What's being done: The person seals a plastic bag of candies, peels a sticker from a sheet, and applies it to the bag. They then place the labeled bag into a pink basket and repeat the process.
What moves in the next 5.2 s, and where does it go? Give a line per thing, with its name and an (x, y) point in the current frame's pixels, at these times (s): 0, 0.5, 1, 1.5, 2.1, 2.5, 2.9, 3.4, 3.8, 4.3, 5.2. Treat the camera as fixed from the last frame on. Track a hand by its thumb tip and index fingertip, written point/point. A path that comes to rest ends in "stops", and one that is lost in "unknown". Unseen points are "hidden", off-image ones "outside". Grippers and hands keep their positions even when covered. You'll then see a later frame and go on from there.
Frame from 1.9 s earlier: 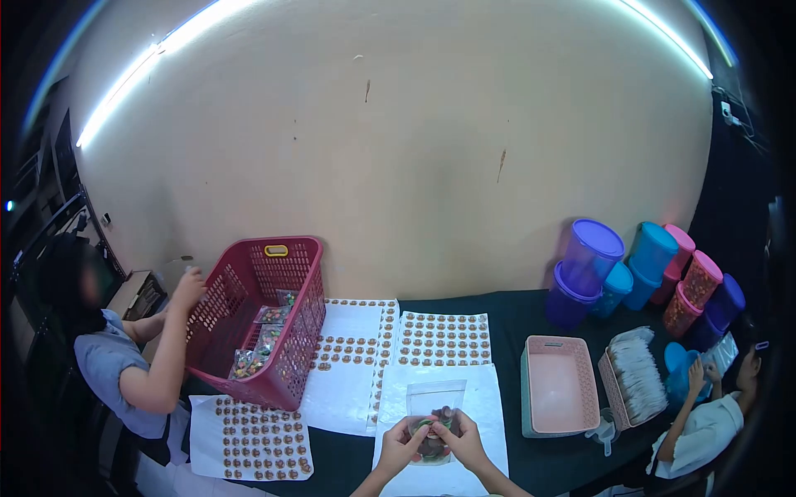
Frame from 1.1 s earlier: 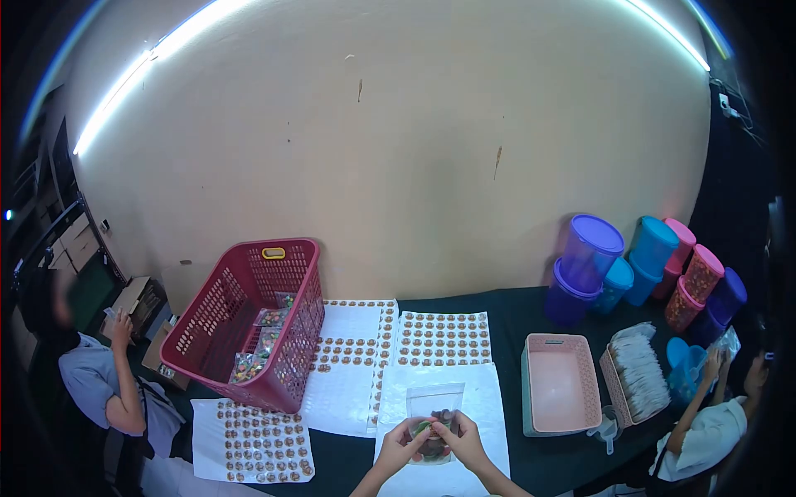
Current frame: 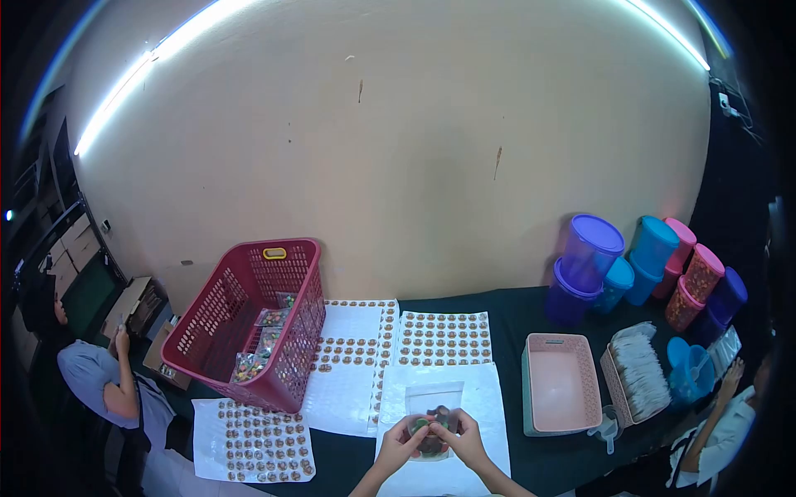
clear zip bag of candies: (432, 425) (417, 434) (418, 440) (410, 443) (391, 436) (401, 441) (416, 427) (401, 437) (384, 429) (408, 422) (250, 365)
left hand: (424, 427)/(427, 417) (398, 412)/(404, 412) (405, 417)/(414, 417) (413, 426)/(416, 426) (379, 414)/(385, 418) (387, 417)/(387, 414) (414, 431)/(411, 422) (394, 419)/(394, 419) (365, 405)/(368, 409) (387, 431)/(387, 422) (318, 393)/(315, 386)
right hand: (434, 426)/(441, 424) (417, 441)/(426, 432) (432, 428)/(440, 416) (425, 435)/(434, 435) (414, 440)/(420, 439) (429, 434)/(433, 435) (414, 436)/(422, 425) (404, 433)/(411, 429) (400, 439)/(406, 435) (445, 411)/(436, 415) (510, 386)/(508, 385)

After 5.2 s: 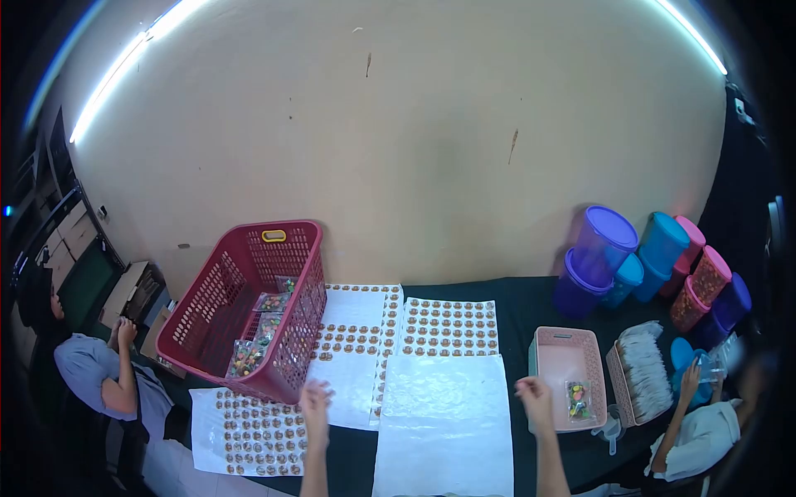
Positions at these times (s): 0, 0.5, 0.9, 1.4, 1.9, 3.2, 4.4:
clear zip bag of candies: (578, 399) (579, 396) (565, 362) (440, 433) (433, 430) (423, 426) (371, 422)
full sheet of round stickers: (450, 328) (450, 328) (450, 328) (450, 328) (450, 328) (453, 332) (459, 429)
left hand: (319, 389)/(316, 381) (428, 439)/(428, 434) (417, 434)/(416, 428) (430, 432)/(429, 422) (429, 430)/(427, 418) (416, 425)/(413, 414) (368, 419)/(360, 406)
right hand: (520, 385)/(519, 384) (560, 400)/(580, 381) (559, 371)/(567, 350) (450, 409)/(443, 410) (482, 402)/(485, 400) (491, 403)/(492, 401) (507, 470)/(504, 464)

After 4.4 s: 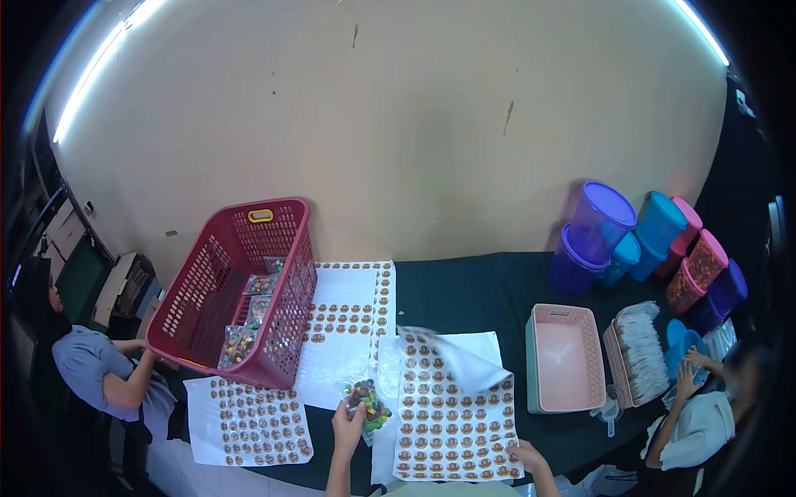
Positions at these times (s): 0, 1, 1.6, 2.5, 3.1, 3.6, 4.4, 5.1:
clear zip bag of candies: (367, 408) (373, 410) (378, 420) (401, 419) (402, 422) (401, 422) (420, 408) (418, 414)
full sheet of round stickers: (456, 410) (455, 364) (463, 345) (474, 352) (475, 351) (474, 350) (477, 362) (477, 362)
blank white backing sheet: (442, 404) (445, 385) (456, 359) (462, 359) (462, 359) (462, 359) hidden hidden
small round sticker: hidden hidden hidden hidden hidden (431, 412) (442, 398) (451, 382)
left hand: (363, 404)/(355, 390) (372, 412)/(363, 400) (370, 417)/(364, 404) (384, 412)/(389, 414) (385, 415)/(390, 415) (384, 417)/(388, 413) (421, 414)/(412, 392) (411, 409)/(387, 382)
right hand: (506, 451)/(503, 446) (503, 407)/(505, 401) (511, 371)/(511, 363) (431, 431)/(430, 419) (427, 421)/(433, 415) (430, 422)/(429, 418) (451, 398)/(444, 388) (462, 400)/(461, 389)

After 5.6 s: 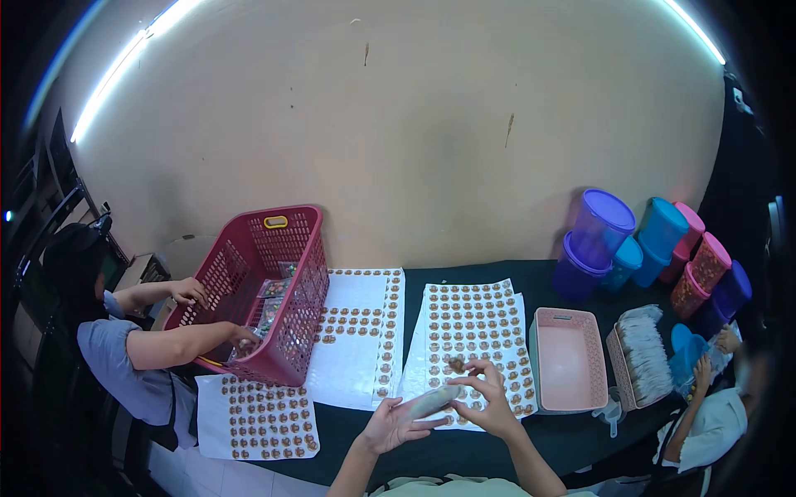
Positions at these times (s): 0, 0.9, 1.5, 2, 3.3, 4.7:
small round sticker: (456, 364) (431, 400) (427, 403) (427, 403) (426, 405) (432, 410)
left hand: (402, 396)/(436, 395) (418, 406)/(418, 390) (421, 409)/(420, 396) (421, 409)/(423, 398) (418, 406)/(422, 398) (431, 411)/(432, 404)
right hand: (457, 403)/(458, 383) (443, 403)/(450, 380) (437, 402)/(450, 377) (437, 405)/(453, 375) (431, 415)/(437, 398) (436, 405)/(443, 404)

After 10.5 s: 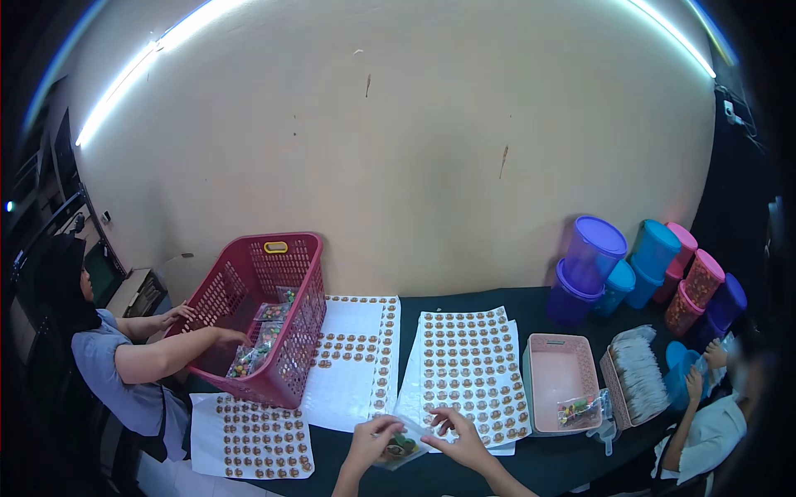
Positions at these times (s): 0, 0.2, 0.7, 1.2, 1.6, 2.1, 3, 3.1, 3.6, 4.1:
clear zip bag of candies: (400, 444) (402, 444) (394, 435) (410, 441) (418, 423) (420, 437) (390, 432) (388, 433) (422, 421) (424, 444)
left hand: (397, 426)/(401, 425) (408, 429)/(410, 427) (388, 417)/(386, 418) (401, 422)/(393, 411) (432, 440)/(427, 420) (420, 433)/(424, 432) (372, 414)/(383, 424) (368, 413)/(380, 423) (434, 459)/(406, 416) (417, 463)/(421, 440)
right hand: (424, 440)/(433, 416) (421, 436)/(425, 434) (412, 444)/(418, 443) (431, 436)/(434, 438) (428, 432)/(430, 434) (426, 434)/(435, 425) (403, 446)/(409, 443) (402, 448)/(408, 445) (445, 420)/(438, 425) (454, 427)/(455, 414)

